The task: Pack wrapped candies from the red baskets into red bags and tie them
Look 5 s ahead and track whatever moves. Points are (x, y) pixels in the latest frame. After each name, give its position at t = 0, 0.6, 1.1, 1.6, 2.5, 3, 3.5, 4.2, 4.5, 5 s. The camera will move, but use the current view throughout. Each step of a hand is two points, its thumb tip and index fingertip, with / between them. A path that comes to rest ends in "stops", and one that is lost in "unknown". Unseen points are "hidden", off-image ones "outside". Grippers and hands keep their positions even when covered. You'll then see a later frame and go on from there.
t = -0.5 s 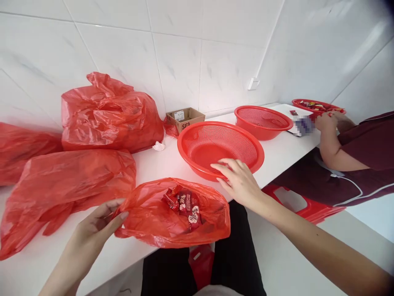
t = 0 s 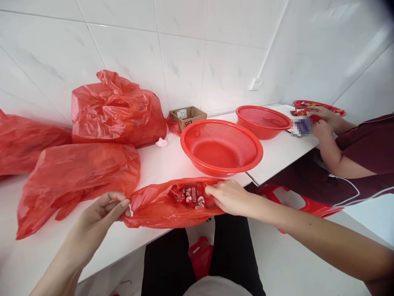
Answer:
small red plastic bag: (174, 204) (164, 192) (166, 205) (159, 204) (170, 201) (169, 213) (168, 216) (163, 197) (169, 207) (167, 218)
left hand: (129, 200)/(128, 205) (120, 128)/(110, 85) (168, 141)/(171, 147) (165, 145)/(171, 144) (149, 177)/(164, 169) (150, 184)/(167, 162) (147, 185)/(170, 168) (139, 225)/(149, 204) (152, 202)/(154, 188) (148, 209)/(153, 195)
right hand: (216, 197)/(209, 200) (204, 111)/(202, 98) (168, 136)/(157, 127) (172, 149)/(172, 149) (167, 164)/(156, 156) (169, 179)/(163, 182) (157, 172)/(159, 175) (163, 142)/(165, 144) (164, 170)/(164, 175) (168, 183)/(166, 184)

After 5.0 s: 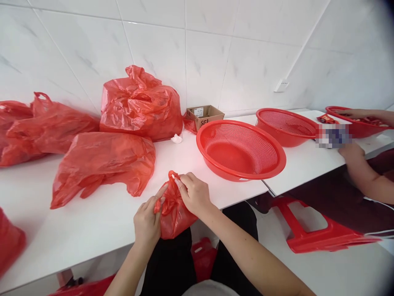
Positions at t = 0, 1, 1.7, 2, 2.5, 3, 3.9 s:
small red plastic bag: (175, 212) (185, 208) (176, 204) (177, 203) (181, 197) (179, 204) (169, 219)
left hand: (159, 201)/(164, 188) (174, 203)/(179, 190) (149, 230)/(153, 239) (161, 232)/(167, 241) (180, 180)/(180, 182) (172, 170)/(170, 183) (168, 183)/(167, 179)
right hand: (180, 179)/(178, 180) (184, 185)/(179, 186) (182, 147)/(188, 157) (176, 150)/(182, 157) (132, 151)/(142, 163) (178, 153)/(178, 154) (173, 198)/(175, 195)

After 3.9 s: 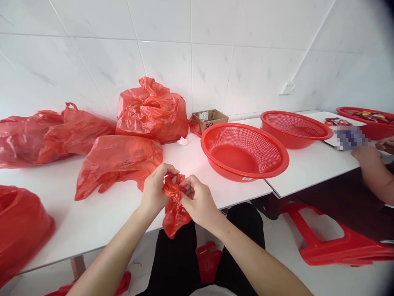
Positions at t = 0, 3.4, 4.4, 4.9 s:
red plastic basket: (244, 151) (244, 151) (250, 147) (259, 139)
red plastic basket: (295, 129) (295, 129) (307, 128) (296, 105)
left hand: (174, 178)/(174, 175) (196, 166)/(192, 166) (225, 163)/(220, 162) (254, 172)/(249, 170)
right hand: (179, 191)/(181, 189) (298, 131)/(300, 123) (316, 138)/(321, 138) (358, 133)/(354, 127)

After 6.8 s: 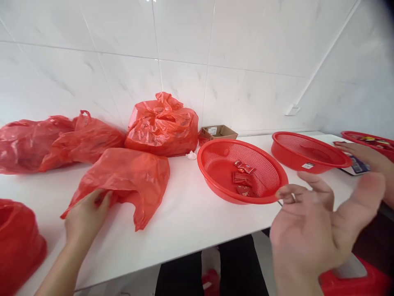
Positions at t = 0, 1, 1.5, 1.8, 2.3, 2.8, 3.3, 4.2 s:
red bag of spare bags: (123, 179) (134, 182) (128, 183) (122, 180) (134, 169) (119, 180) stops
small red plastic bag: hidden hidden (111, 217) (135, 206) (199, 227) (191, 227) (189, 219) (184, 237)
left hand: (111, 195)/(107, 198) outside (107, 247)/(96, 230) (114, 233)/(117, 208) (146, 189)/(145, 183) (141, 219)/(136, 202) (159, 239)/(161, 239) (149, 239)/(141, 240)
right hand: (299, 198)/(351, 173) (143, 186)/(141, 173) (119, 221)/(120, 203) (151, 194)/(150, 192) (203, 201)/(199, 207) (201, 201)/(199, 203) (209, 204)/(209, 200) (203, 234)/(189, 218)

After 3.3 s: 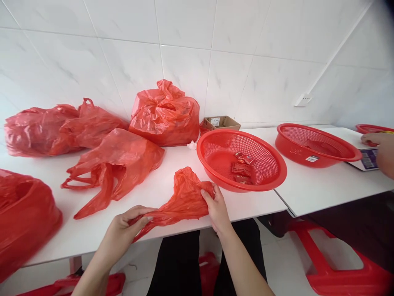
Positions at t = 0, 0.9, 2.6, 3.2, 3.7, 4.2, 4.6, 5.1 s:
small red plastic bag: (183, 201) (177, 215) (185, 212) (207, 233) (196, 215) (181, 216) (195, 220) (197, 220)
red and yellow wrapped candies: (240, 169) (240, 169) (240, 169) (238, 170) (204, 175) (194, 190) (188, 199) (194, 204)
left hand: (155, 216)/(157, 216) (143, 212)/(137, 214) (152, 214)/(156, 197) (174, 212)/(178, 195) (169, 198)/(164, 180) unknown
right hand: (203, 189)/(204, 186) (196, 215)/(184, 199) (212, 217)/(201, 200) (245, 176)/(237, 167) (215, 178)/(202, 169) (213, 210)/(208, 203) (185, 197)/(185, 194) (202, 212)/(196, 199)

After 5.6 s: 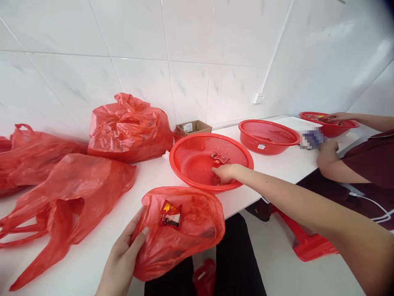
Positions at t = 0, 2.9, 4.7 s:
small red plastic bag: (180, 232) (151, 232) (136, 226)
red and yellow wrapped candies: (171, 215) (140, 227) hidden
red wrapped candy: (217, 180) (154, 220) hidden
left hand: (147, 221)/(144, 206) (122, 228)/(104, 209) (66, 196)/(49, 170)
right hand: (222, 187)/(216, 178) (206, 156)/(198, 150) (185, 142)/(179, 135)

